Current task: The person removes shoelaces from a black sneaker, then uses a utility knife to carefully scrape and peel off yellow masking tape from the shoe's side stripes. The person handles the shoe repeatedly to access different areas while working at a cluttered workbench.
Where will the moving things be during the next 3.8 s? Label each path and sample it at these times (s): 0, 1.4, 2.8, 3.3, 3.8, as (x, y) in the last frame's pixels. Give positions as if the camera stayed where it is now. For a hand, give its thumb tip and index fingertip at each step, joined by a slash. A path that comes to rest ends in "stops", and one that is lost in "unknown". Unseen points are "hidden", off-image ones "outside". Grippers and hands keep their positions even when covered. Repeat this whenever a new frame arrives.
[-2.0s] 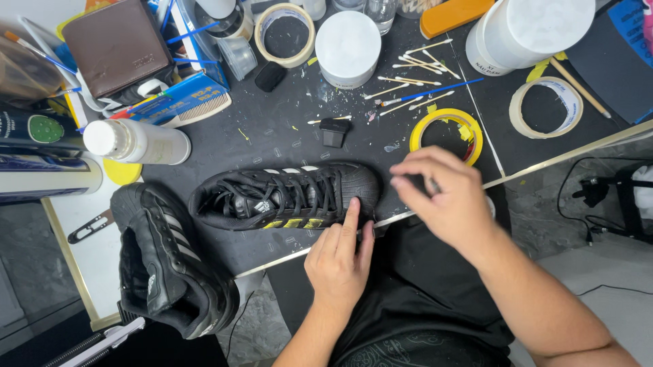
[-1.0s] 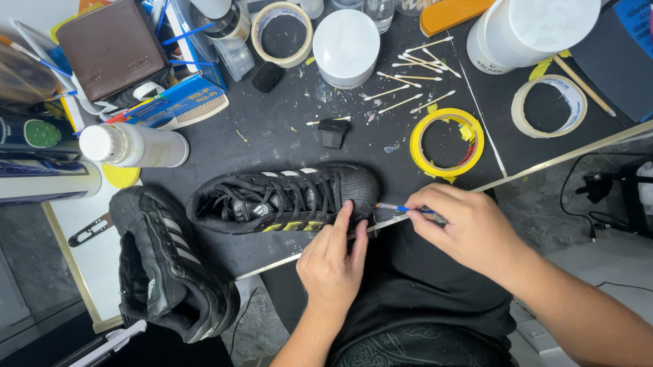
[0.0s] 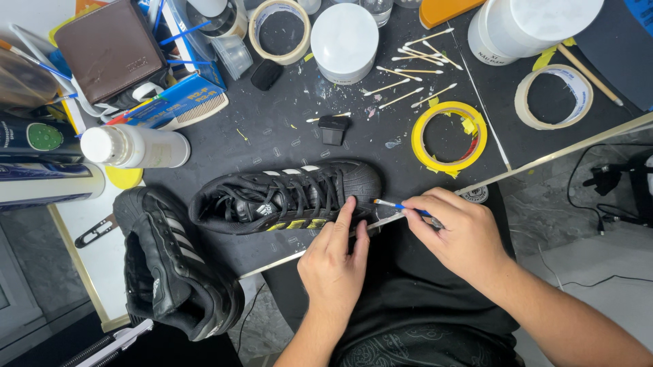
blue paintbrush: (419, 212) (421, 212) (456, 142) (446, 101) (446, 101)
silver utility knife: hidden hidden (474, 153) (411, 187) (403, 166)
left hand: (362, 223)/(350, 196) (364, 225)/(349, 195) (383, 190)/(356, 173) (231, 242)/(238, 238) (231, 270)/(193, 255)
right hand: (409, 213)/(408, 202) (407, 215)/(408, 205) (446, 143)/(450, 133) (380, 197)/(368, 156) (369, 188)/(358, 157)

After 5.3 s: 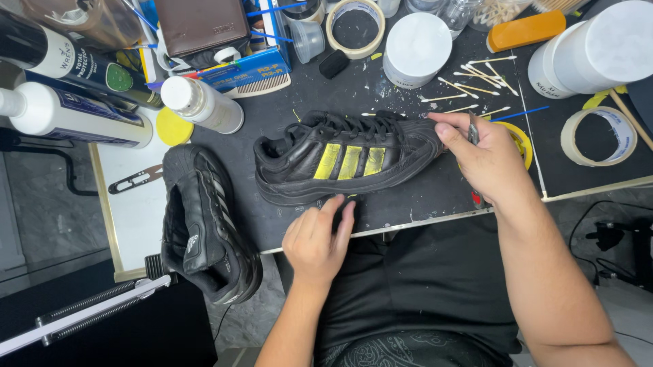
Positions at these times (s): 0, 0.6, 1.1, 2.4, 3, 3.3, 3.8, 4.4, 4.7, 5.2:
black laced sneaker: (349, 158) (350, 156) (347, 153) (350, 151) (349, 150) (350, 150) (351, 151) (348, 149) (348, 139) (351, 138)
silver utility knife: (473, 138) (476, 135) (481, 137) (452, 161) (442, 164) (431, 158) (439, 162) (433, 167) (432, 163) (420, 168)
left hand: (349, 205)/(338, 199) (293, 206)/(285, 210) (336, 181)/(323, 171) (353, 188)/(327, 188) (353, 188)/(325, 188) (355, 189)/(328, 189) (354, 189)/(328, 189) (357, 185)/(341, 175) (380, 175)/(374, 156) (378, 174)/(374, 160)
right hand: (440, 130)/(432, 117) (443, 126)/(434, 115) (443, 133)/(449, 112) (409, 184)/(406, 168) (411, 190)/(380, 164) (407, 180)/(381, 158) (410, 187)/(386, 167) (406, 190)/(387, 166) (406, 184)/(387, 158) (396, 182)/(408, 159)

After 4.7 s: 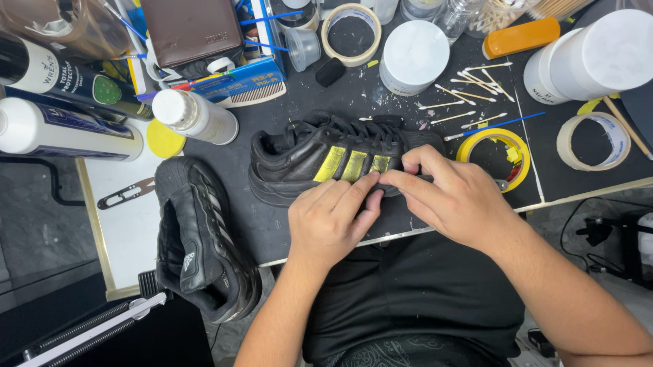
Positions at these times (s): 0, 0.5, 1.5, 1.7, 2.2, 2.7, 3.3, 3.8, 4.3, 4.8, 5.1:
silver utility knife: (434, 179) (421, 185) (417, 178) (404, 201) (428, 200) (425, 192) (420, 204) (415, 200) (409, 198) (395, 197) (398, 197)
short yellow tape strip: (380, 165) (382, 168) (300, 213) (351, 227) hidden hidden hidden hidden hidden hidden hidden
left hand: (381, 193)/(375, 175) (378, 192)/(374, 178) (298, 207)/(302, 197) (339, 223)/(364, 214) (336, 242)/(354, 242) (288, 241)/(301, 247) (330, 200)/(320, 200) (330, 200)/(319, 197) (331, 199)/(321, 196) (351, 194)/(346, 182) (348, 182)/(339, 177)
right hand: (407, 200)/(387, 175) (397, 199)/(409, 177) (397, 192)/(401, 172) (395, 204)/(392, 184) (389, 213)/(381, 194) (389, 205)/(381, 191) (371, 209)/(368, 186) (382, 211)/(351, 179) (380, 203)/(351, 177) (373, 201)/(383, 184) (376, 200)/(388, 186)

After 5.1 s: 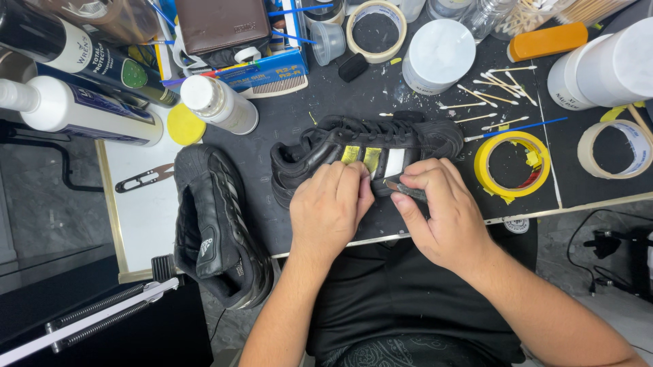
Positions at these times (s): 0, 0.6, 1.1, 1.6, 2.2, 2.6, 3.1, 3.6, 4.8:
silver utility knife: (416, 194) (408, 193) (406, 191) (400, 187) (369, 209) (367, 206) (399, 213) hidden (390, 211)
medium yellow tape strip: (371, 160) (371, 153) (368, 143) (273, 159) hidden hidden hidden hidden hidden
left hand: (367, 176)/(359, 170) (361, 155)/(352, 151) (358, 139)/(348, 134) (257, 164)/(250, 165) (311, 174)/(306, 164) (311, 174)/(307, 165) (311, 175)/(306, 165) (315, 177)/(308, 170) (318, 177)/(311, 172)
right hand: (395, 195)/(407, 182) (393, 198)/(402, 184) (393, 196)/(402, 183) (394, 193)/(401, 184) (374, 214)/(373, 195) (371, 210)/(371, 191) (371, 210)/(352, 181) (375, 202)/(358, 174) (366, 200)/(352, 177)

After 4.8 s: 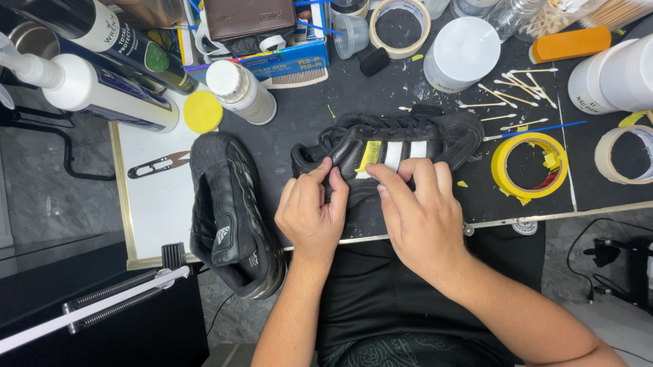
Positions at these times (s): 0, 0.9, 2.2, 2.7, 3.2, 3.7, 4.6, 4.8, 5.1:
black laced sneaker: (387, 152) (384, 163) (391, 176) (398, 183) (410, 185) (465, 187) outside outside hidden
silver utility knife: (413, 199) (463, 187) (445, 139) stops
pair of black sandals: hidden hidden hidden hidden outside outside outside (296, 77) (373, 255)
long yellow tape strip: (369, 156) (379, 173) (297, 256) (367, 281) hidden hidden outside (159, 146) (297, 291)
left hand: (334, 168)/(329, 162) (365, 183)/(365, 178) (302, 233)/(299, 220) (377, 264)/(371, 269) outside outside outside (207, 83)/(172, 124) (321, 259)/(301, 270)
right hand: (383, 192)/(371, 168) (421, 202)/(471, 127) (485, 158)/(503, 117) (403, 278)/(405, 249) (442, 263)/(453, 241) (527, 244)/(549, 217) unknown

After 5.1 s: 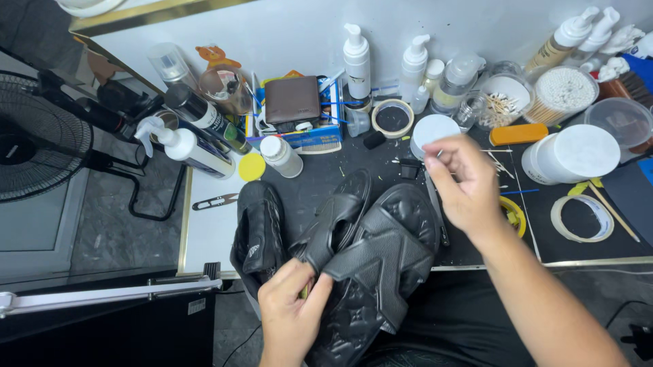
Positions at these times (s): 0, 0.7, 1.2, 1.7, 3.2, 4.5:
black unlaced sneaker: (259, 240) (245, 218) (378, 218) (376, 209) (378, 187) (378, 187)
pair of black sandals: (362, 260) (222, 310) (255, 244) (243, 228) (281, 183) (281, 183)
long yellow tape strip: (305, 292) outside (224, 289) (226, 252) (416, 215) hidden
left hand: (326, 273)/(310, 280) (205, 340)/(201, 347) (235, 264)/(234, 284) (236, 233)/(232, 242) (411, 217)/(419, 197) (358, 223)/(356, 209)
right hand: (427, 160)/(425, 149) (262, 307)/(252, 276) (392, 290)/(400, 259) (390, 281)/(396, 246) (421, 216)/(418, 207) (553, 185)/(559, 168)

